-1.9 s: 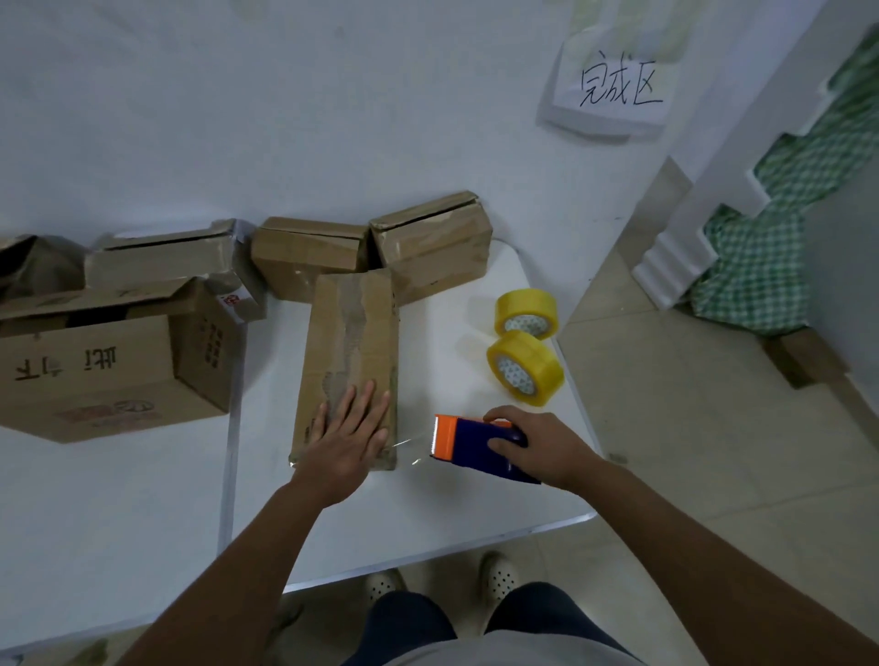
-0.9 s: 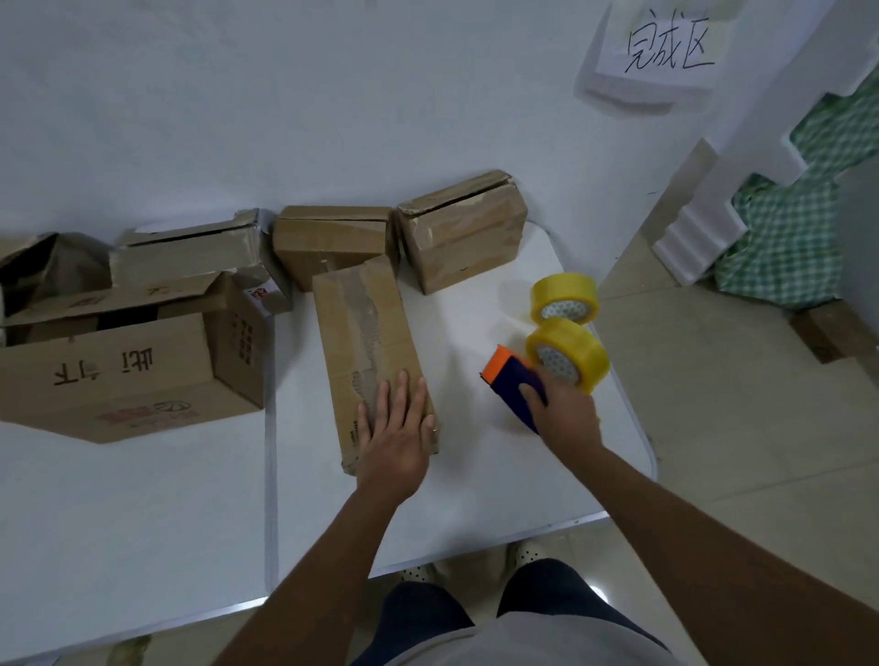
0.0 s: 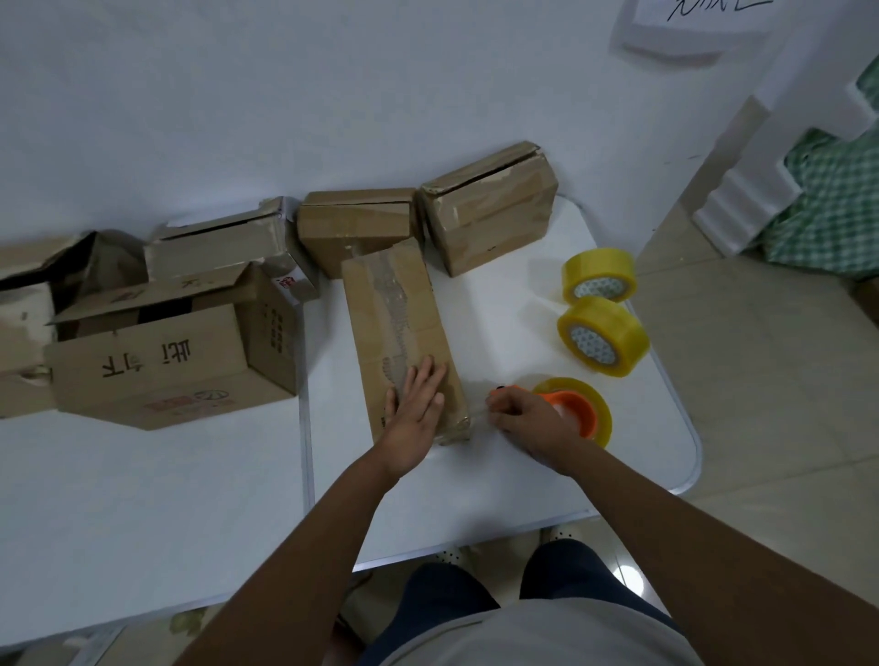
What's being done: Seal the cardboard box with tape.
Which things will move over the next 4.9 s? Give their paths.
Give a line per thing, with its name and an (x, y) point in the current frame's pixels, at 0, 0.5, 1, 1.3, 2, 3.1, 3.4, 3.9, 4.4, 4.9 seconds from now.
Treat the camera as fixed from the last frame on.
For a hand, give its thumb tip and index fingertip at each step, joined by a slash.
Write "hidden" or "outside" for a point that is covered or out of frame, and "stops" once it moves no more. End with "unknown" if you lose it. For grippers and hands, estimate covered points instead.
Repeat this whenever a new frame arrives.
long narrow cardboard box: (402, 341) (403, 342) (404, 342) (403, 340) (402, 337) (395, 340) (397, 340) (397, 344) (391, 350) (384, 348)
left hand: (441, 391)/(446, 364) (451, 416)/(448, 374) (452, 452)/(443, 382) (474, 425)/(445, 389) (462, 427)/(444, 381) (456, 429)/(441, 380) (459, 426)/(441, 383) (465, 436)/(446, 380) (333, 451)/(354, 457) (340, 460)/(349, 459)
right hand: (490, 422)/(486, 407) (504, 422)/(504, 408) (506, 402)/(504, 416) (505, 398)/(506, 413) (476, 384)/(477, 399) (451, 412)/(459, 382) (453, 412)/(457, 378) (449, 411)/(452, 387) (403, 449)/(375, 415) (381, 450)/(370, 412)

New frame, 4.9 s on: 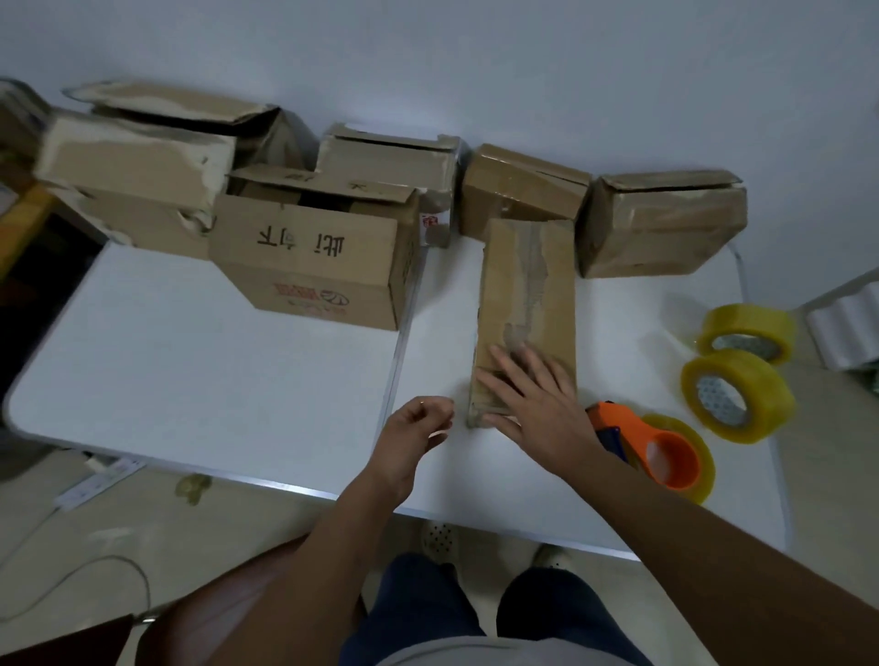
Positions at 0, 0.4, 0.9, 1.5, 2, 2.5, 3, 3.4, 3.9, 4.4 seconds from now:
long narrow cardboard box: (526, 319) (524, 312) (531, 306) (535, 307) (535, 309) (531, 330) (507, 373) (484, 393) (503, 424) (534, 393)
left hand: (447, 407)/(453, 409) (444, 396)/(447, 397) (461, 386)/(455, 387) (472, 422)/(467, 369) (482, 409)/(474, 352) (489, 373)/(454, 326) (441, 437)/(473, 363) (452, 422)/(418, 368) (457, 412)/(443, 388) (499, 361)/(500, 327)
right hand: (489, 413)/(483, 374) (480, 406)/(481, 366) (481, 405)/(480, 361) (483, 403)/(481, 360) (479, 403)/(476, 363) (533, 394)/(540, 365) (607, 382)/(624, 357) (591, 374)/(609, 352) (604, 431)/(600, 429) (610, 443)/(611, 447)

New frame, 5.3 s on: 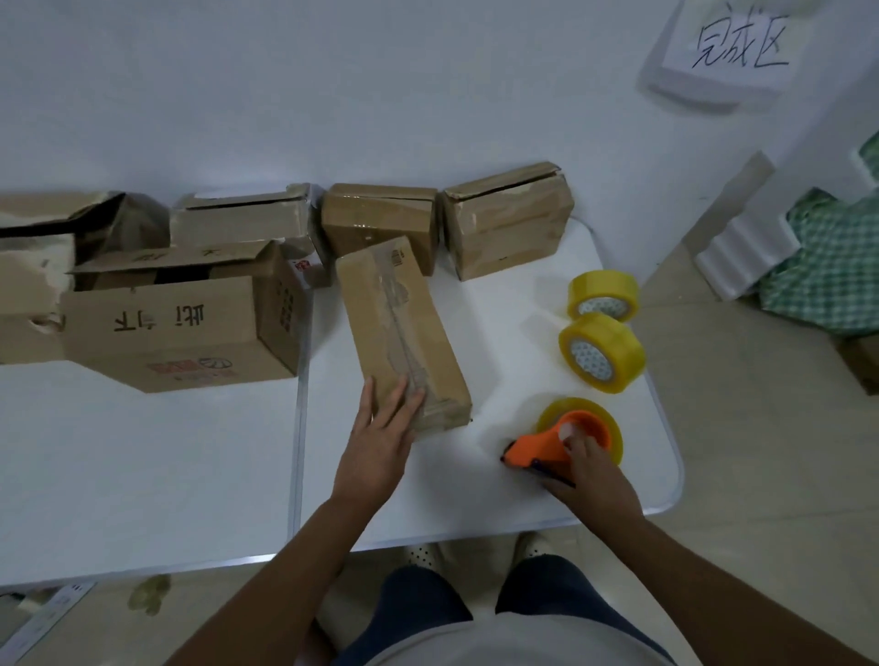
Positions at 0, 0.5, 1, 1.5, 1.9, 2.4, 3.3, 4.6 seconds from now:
orange and blue tape dispenser: (563, 442) (546, 436) (510, 426) (501, 416) (484, 395) (542, 402) (548, 383) (509, 415)
left hand: (412, 430)/(418, 388) (411, 437)/(414, 386) (461, 386)/(474, 396) (444, 387)/(458, 394) (408, 375)/(424, 378) (335, 402)/(347, 401) (354, 411)/(363, 419) (360, 397)/(342, 402)
right hand: (540, 479)/(569, 435) (551, 444)/(563, 441) (531, 412)/(532, 416) (517, 398)/(524, 400) (494, 373)/(503, 372) (528, 375)/(547, 390) (525, 363)/(556, 375) (484, 387)/(521, 402)

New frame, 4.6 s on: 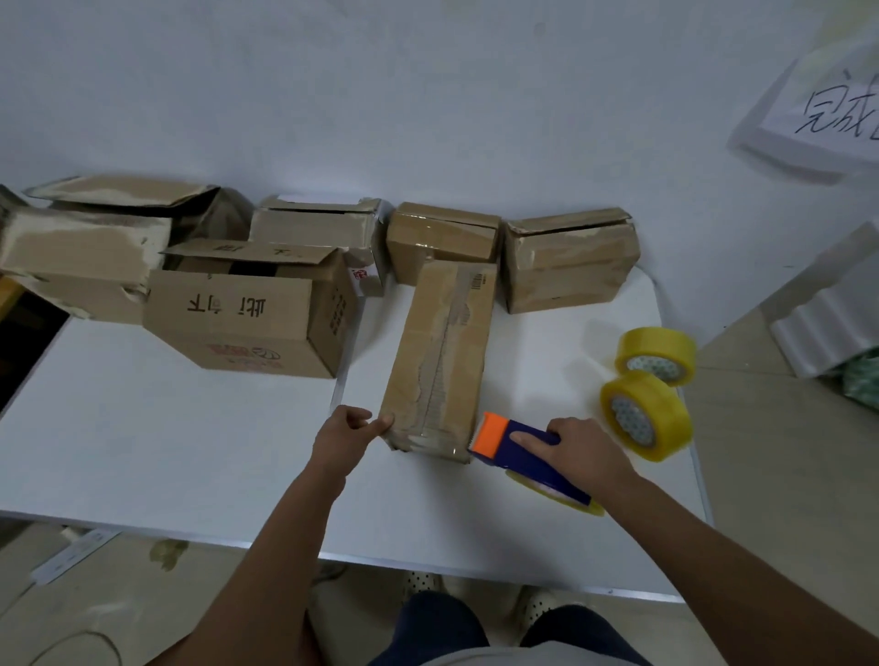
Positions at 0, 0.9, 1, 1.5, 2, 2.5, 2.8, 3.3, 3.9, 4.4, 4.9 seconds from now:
long narrow cardboard box: (441, 357) (437, 359) (438, 360) (447, 358) (453, 357) (447, 356) (423, 355) (409, 354) (414, 357) stops
orange and blue tape dispenser: (536, 460) (532, 463) (527, 465) (535, 473) (591, 492) (550, 463) (538, 443) (537, 431) (554, 438) stops
left hand: (390, 414)/(372, 415) (428, 470)/(434, 426) (419, 471)/(429, 428) (463, 419)/(474, 385) (466, 420)/(475, 383) (467, 419)/(475, 382) (466, 411)/(462, 372) (465, 411)/(458, 373) (445, 423)/(456, 388) (446, 423)/(454, 388) (455, 443)/(456, 393)
right hand: (513, 429)/(550, 453) (512, 432)/(543, 456) (508, 434)/(537, 457) (515, 447)/(545, 472) (569, 466)/(599, 486) (541, 450)/(568, 451) (528, 430)/(554, 438) (531, 413)/(557, 429) (527, 437)/(542, 407) (497, 450)/(500, 450) (505, 453)/(512, 458)

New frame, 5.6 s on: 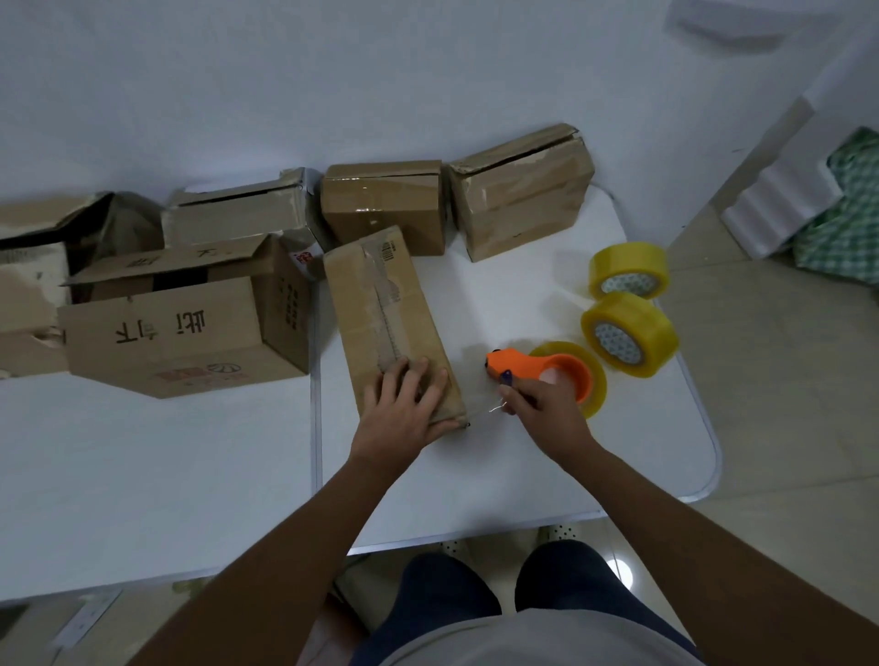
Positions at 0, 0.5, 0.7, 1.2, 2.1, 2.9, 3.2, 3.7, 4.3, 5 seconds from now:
long narrow cardboard box: (390, 330) (392, 335) (391, 335) (391, 333) (397, 326) (418, 325) (421, 326) (420, 324) (419, 322) (414, 314)
left hand: (456, 411)/(430, 384) (460, 413)/(430, 382) (459, 412)/(433, 378) (459, 411)/(432, 378) (461, 422)/(439, 377) (342, 445)/(349, 442) (346, 440)/(354, 443) (360, 419)/(362, 414) (380, 439)/(361, 417) (395, 389)/(388, 340)
right hand: (504, 389)/(503, 409) (494, 378)/(494, 395) (470, 373)/(474, 394) (471, 381)/(464, 381) (457, 423)/(456, 376) (382, 440)/(378, 389) (385, 439)/(382, 389) (384, 437)/(381, 389) (378, 437)/(373, 390) (457, 386)/(449, 386)

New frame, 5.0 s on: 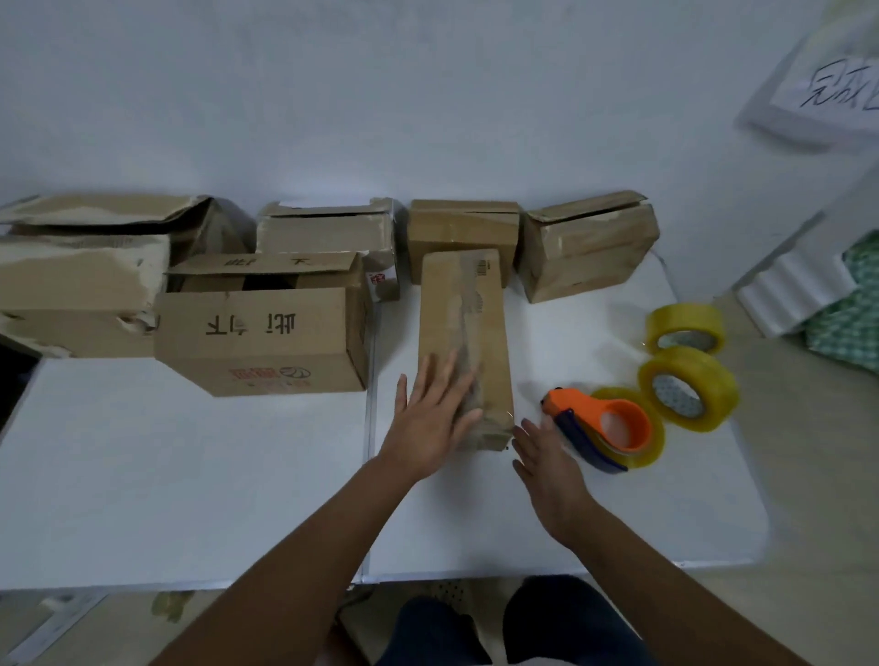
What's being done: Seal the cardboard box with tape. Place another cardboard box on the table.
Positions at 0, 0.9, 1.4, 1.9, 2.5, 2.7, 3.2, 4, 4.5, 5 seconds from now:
long narrow cardboard box: (466, 346) (367, 452) (132, 472) (73, 421) stops
orange and blue tape dispenser: (604, 426) (604, 426) (604, 426) (604, 426) (604, 426) (604, 426) (604, 426) (605, 406) (496, 333) (440, 370)
cardboard box with black Chinese characters: (266, 325) (266, 325) (266, 325) (270, 326) (412, 378) (413, 379) (447, 400) (450, 398) (448, 400) (442, 407)
left hand: (477, 410)/(470, 363) (353, 504)/(375, 450) (220, 510)/(220, 464) (172, 333)/(162, 323) (326, 385)/(295, 338) (356, 367)/(358, 324) (412, 407)/(412, 382) (437, 412)/(444, 384) (437, 409)/(444, 384) (373, 363)/(392, 367)
right hand: (534, 416)/(516, 417) (483, 390)/(471, 399) (346, 373)/(350, 368) (339, 322)/(351, 325) (507, 364)/(530, 341) (492, 373)/(494, 328) (529, 411)/(529, 373) (586, 418)/(603, 425) (511, 298)/(517, 328) (426, 349)/(441, 343)

